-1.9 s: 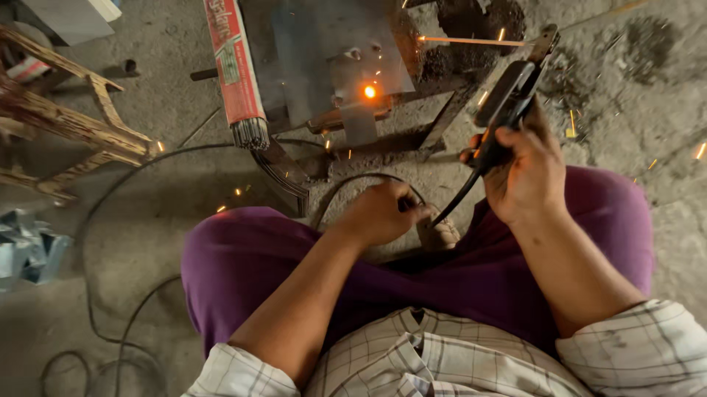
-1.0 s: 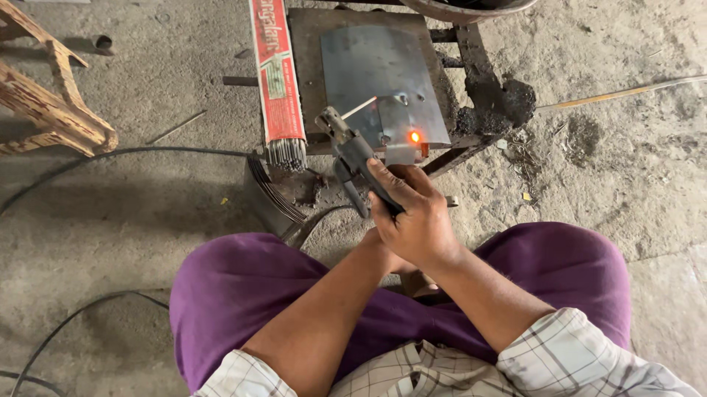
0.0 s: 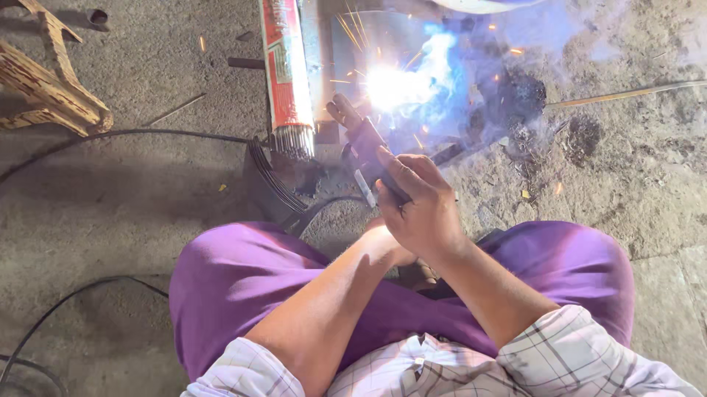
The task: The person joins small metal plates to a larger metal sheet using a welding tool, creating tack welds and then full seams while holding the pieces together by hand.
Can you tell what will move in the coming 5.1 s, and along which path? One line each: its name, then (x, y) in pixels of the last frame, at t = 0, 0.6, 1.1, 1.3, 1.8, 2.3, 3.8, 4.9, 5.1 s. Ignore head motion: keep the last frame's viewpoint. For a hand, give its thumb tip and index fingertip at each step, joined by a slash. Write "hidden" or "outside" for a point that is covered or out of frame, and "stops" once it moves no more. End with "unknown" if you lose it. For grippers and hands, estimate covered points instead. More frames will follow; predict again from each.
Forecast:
left hand: (415, 223)/(423, 205) (401, 202)/(416, 193) (381, 186)/(390, 166) (393, 185)/(401, 160) (427, 200)/(427, 184) (423, 198)/(425, 184) (401, 186)/(410, 170) (392, 196)/(394, 173) (395, 189)/(400, 172)
right hand: (383, 184)/(380, 149) (378, 187)/(376, 151) (381, 186)/(376, 149) (382, 184)/(376, 147) (384, 182)/(381, 145) (389, 203)/(388, 165) (396, 200)/(392, 164) stops

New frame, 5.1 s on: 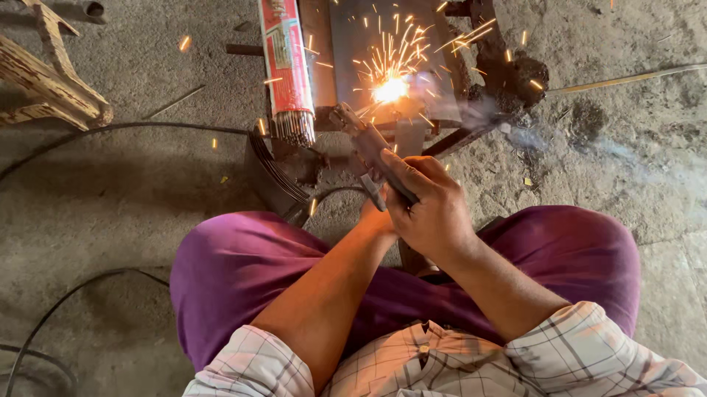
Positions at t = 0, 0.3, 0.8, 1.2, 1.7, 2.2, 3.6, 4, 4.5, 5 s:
welding electrode holder: (374, 152) (373, 150) (492, 138) (479, 139) (473, 141) (472, 143) (475, 139) stops
curved metal sheet with welded bracket: (392, 62) (386, 67) (373, 77) (369, 80) (366, 76) (365, 76) (365, 77) (367, 76) (367, 77) (361, 76)
left hand: (395, 181)/(400, 163) (418, 195)/(411, 170) (401, 210)/(380, 163) (389, 210)/(371, 168) (384, 211)/(366, 173) (383, 211)/(368, 171) (383, 210)/(366, 168) (383, 210)/(368, 169) (383, 209)/(366, 168) (373, 205)/(346, 172)
right hand: (391, 189)/(387, 151) (397, 178)/(401, 143) (480, 155)/(499, 130) (457, 160)/(483, 132) (454, 162)/(475, 132) (451, 165)/(471, 132) (446, 169)/(485, 125) (449, 169)/(485, 124) (444, 169)/(482, 122) (448, 164)/(477, 128)

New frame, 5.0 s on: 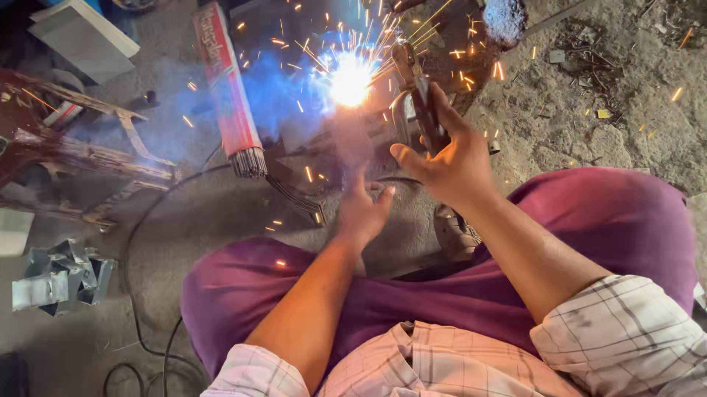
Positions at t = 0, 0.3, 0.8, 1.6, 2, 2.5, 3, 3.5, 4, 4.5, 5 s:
welding electrode holder: (420, 105) (500, 81) (513, 66) (399, 111) (392, 136) (406, 149) (402, 142) stops
curved metal sheet with welded bracket: (331, 71) (328, 75) (326, 86) (357, 112) (364, 110) stops
left hand: (390, 192)/(357, 166) (351, 168)/(362, 166) (318, 181)/(351, 181) (278, 174)/(285, 177) (283, 196)/(274, 180) (292, 191)/(284, 173) stops
right hand: (397, 148)/(431, 88) (504, 64)/(500, 57) (538, 43)/(521, 51) (391, 150)/(418, 112) (387, 170)/(404, 140) (395, 165)/(406, 145) (387, 166)/(403, 137) (386, 167)/(401, 136) (386, 165)/(402, 138) (388, 166)/(402, 138) (387, 166)/(395, 144)

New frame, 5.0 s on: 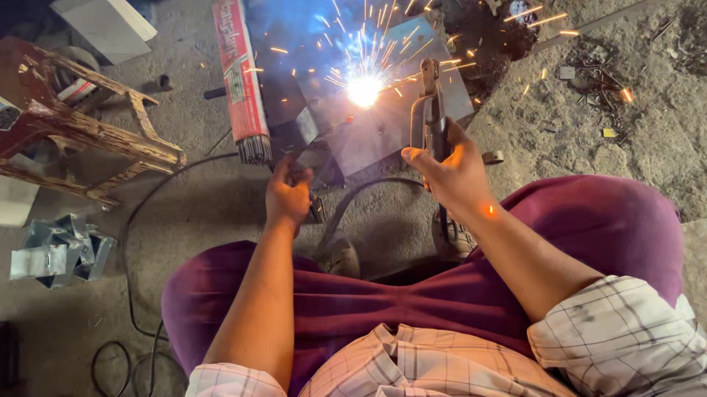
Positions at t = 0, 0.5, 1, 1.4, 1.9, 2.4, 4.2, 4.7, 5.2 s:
welding electrode holder: (431, 117) (495, 81) outside (695, 334) outside stops
curved metal sheet with welded bracket: (389, 96) (388, 95) (384, 103) (391, 107) (497, 103) outside hidden hidden hidden
left hand: (311, 173)/(301, 152) (305, 159)/(306, 157) (296, 148)/(307, 153) (305, 129)/(314, 135) (341, 46)/(357, 56) outside (245, 181)/(260, 191) (325, 203)/(318, 212) (335, 212)/(321, 217)
right hand: (407, 151)/(416, 130) (458, 117)/(472, 97) outside/(685, 231) outside/(675, 317) outside outside unknown

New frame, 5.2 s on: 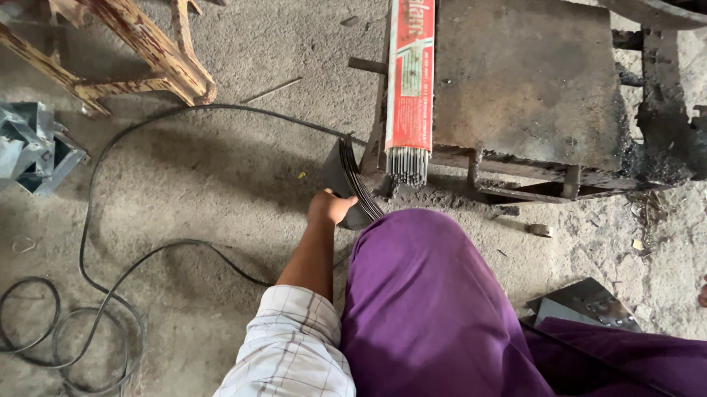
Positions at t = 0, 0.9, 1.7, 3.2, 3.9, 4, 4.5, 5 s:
curved metal sheet: (345, 185) (270, 174) (575, 98) (527, 89) (521, 106) stops
left hand: (356, 200)/(332, 197) (256, 190)/(259, 191) (536, 130)/(589, 115) (482, 158)/(516, 139) (607, 138)/(606, 123) (672, 93)/(670, 87) (653, 28)/(645, 19) outside
right hand: (698, 269)/(685, 270) outside (681, 220)/(680, 202) (683, 237)/(681, 201) (665, 261)/(646, 221) (676, 264)/(664, 224) (634, 281)/(622, 242) (651, 250)/(623, 225)

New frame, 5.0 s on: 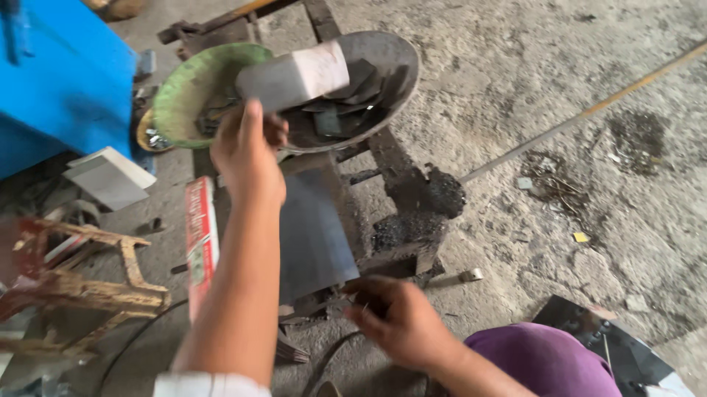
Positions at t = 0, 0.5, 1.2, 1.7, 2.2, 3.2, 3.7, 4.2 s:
small bent metal plate: (294, 77) (278, 305) (275, 313) (278, 303) stops
left hand: (253, 108)/(262, 110) (305, 328)/(311, 326) (284, 322)/(282, 320) (285, 308)/(277, 295) (285, 307)/(278, 295) (287, 309)/(282, 294) stops
right hand: (349, 317)/(343, 298) (331, 326)/(329, 311) (327, 333)/(331, 318) (325, 316)/(323, 312) (319, 348)/(336, 321) outside outside outside

